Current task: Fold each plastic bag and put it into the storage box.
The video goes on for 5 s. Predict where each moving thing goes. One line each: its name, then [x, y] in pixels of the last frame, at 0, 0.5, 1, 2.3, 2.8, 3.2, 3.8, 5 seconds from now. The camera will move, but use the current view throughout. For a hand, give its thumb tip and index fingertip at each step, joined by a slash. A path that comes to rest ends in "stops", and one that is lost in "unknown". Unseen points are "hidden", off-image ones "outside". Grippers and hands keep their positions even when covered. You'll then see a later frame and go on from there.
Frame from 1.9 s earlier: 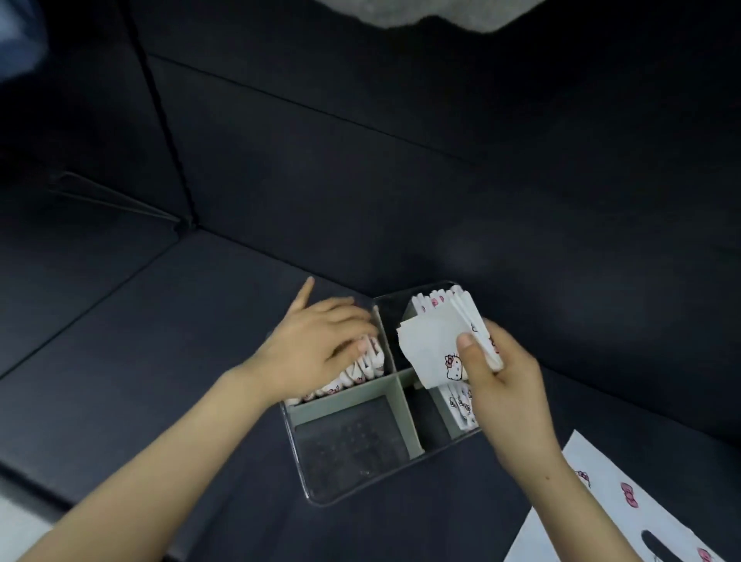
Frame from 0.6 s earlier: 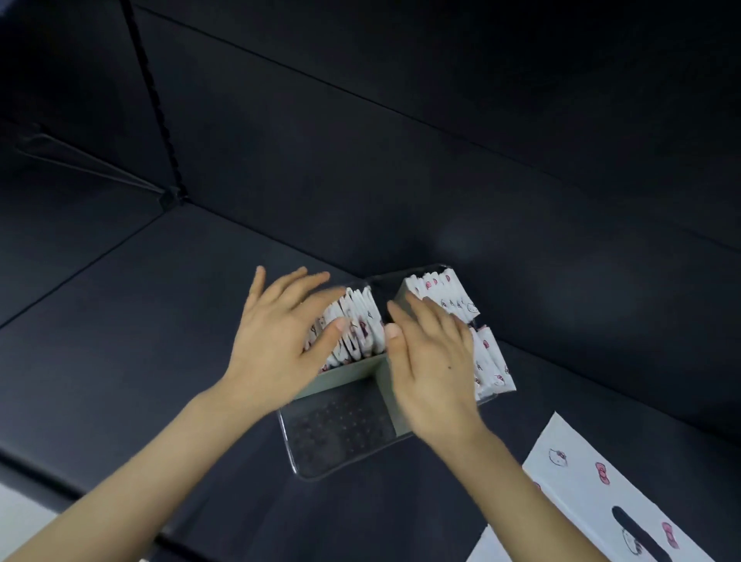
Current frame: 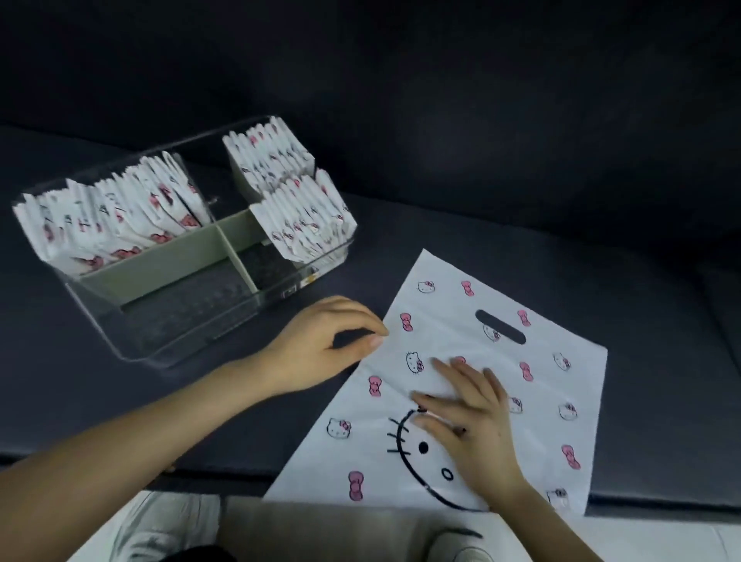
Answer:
white Hello Kitty plastic bag: [452, 400] [520, 369] [538, 381] [487, 354] [496, 344] [499, 342] [512, 342] [511, 296]
left hand: [383, 336]/[389, 333] [396, 414]/[407, 381] [432, 362]/[404, 370] [432, 361]/[433, 326] [450, 372]/[443, 324] [456, 373]/[442, 321] [467, 371]/[452, 303] [421, 257]/[393, 277]
right hand: [414, 406]/[407, 389] [460, 322]/[462, 300] [455, 444]/[439, 392] [569, 393]/[565, 403] [580, 388]/[598, 374] [519, 416]/[510, 378] [516, 407]/[512, 409] [573, 318]/[572, 336]

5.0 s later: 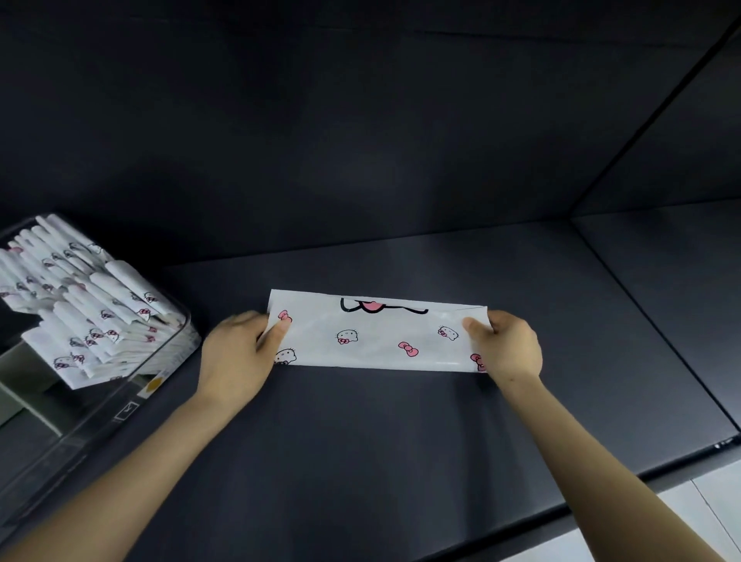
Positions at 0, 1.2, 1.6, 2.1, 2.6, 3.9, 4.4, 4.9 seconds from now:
white Hello Kitty plastic bag: [380, 334] [375, 333] [380, 333] [378, 353] [374, 376] [343, 350] stops
left hand: [288, 313]/[258, 349] [361, 343]/[338, 305] [360, 341]/[339, 302] [348, 353]/[350, 296] [358, 367]/[365, 326] [324, 373]/[314, 328] [313, 388]/[323, 371] [340, 360]/[346, 321]
right hand: [474, 319]/[479, 337] [373, 337]/[367, 307] [476, 337]/[474, 305] [437, 362]/[457, 354] [437, 409]/[440, 407] [380, 356]/[383, 371] [378, 350]/[383, 369] [354, 385]/[383, 353]

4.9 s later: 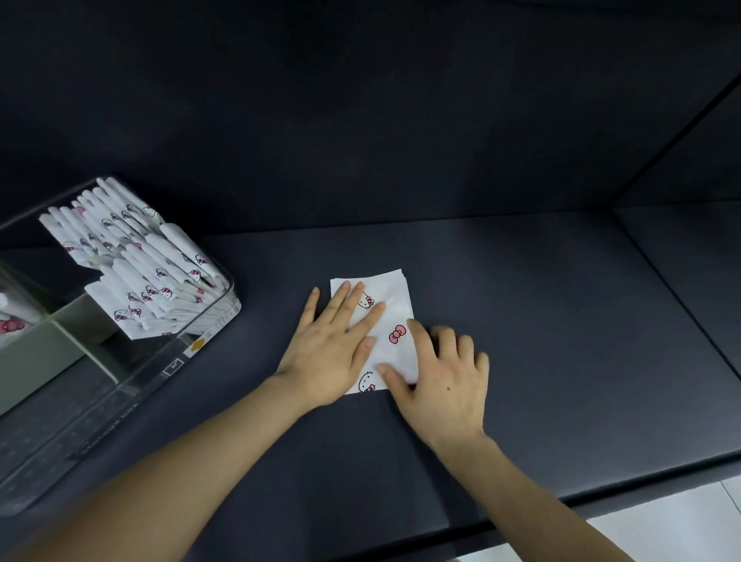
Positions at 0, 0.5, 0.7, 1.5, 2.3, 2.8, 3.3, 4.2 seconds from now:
white Hello Kitty plastic bag: [377, 330] [378, 331] [375, 331] [380, 323] [391, 343] [402, 340] [398, 342] [118, 306]
left hand: [373, 333]/[378, 298] [370, 334]/[380, 292] [367, 329]/[374, 313] [346, 315]/[341, 338] [377, 347]/[374, 326] [378, 351]/[377, 324] [376, 335]/[366, 295] outside/[8, 251]
right hand: [386, 358]/[414, 330] [411, 379]/[408, 364] [413, 365]/[413, 370] [403, 312]/[431, 345] [402, 336]/[401, 317] [443, 341]/[444, 361] [424, 337]/[426, 335] [139, 295]/[99, 267]

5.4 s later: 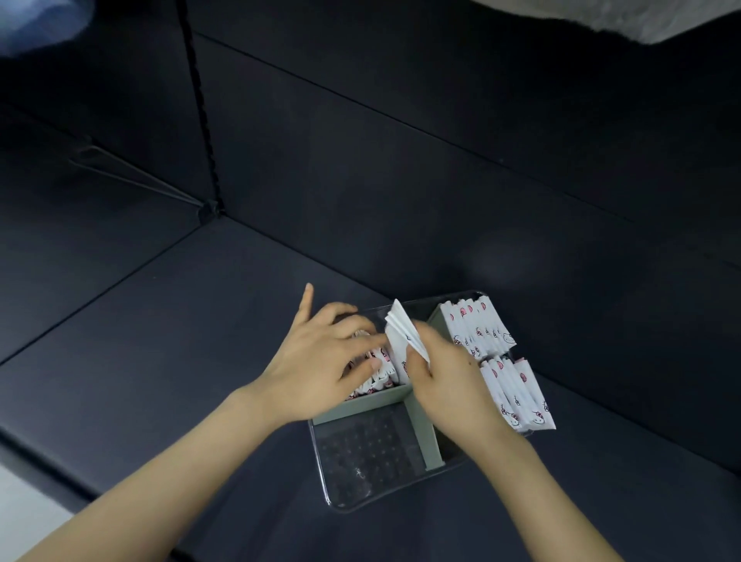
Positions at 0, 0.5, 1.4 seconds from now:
left hand: [379, 354]/[385, 344] [319, 344]/[303, 306] [340, 359]/[340, 329]
right hand: [408, 342]/[394, 323] [402, 337]/[400, 345] [517, 404]/[513, 393]

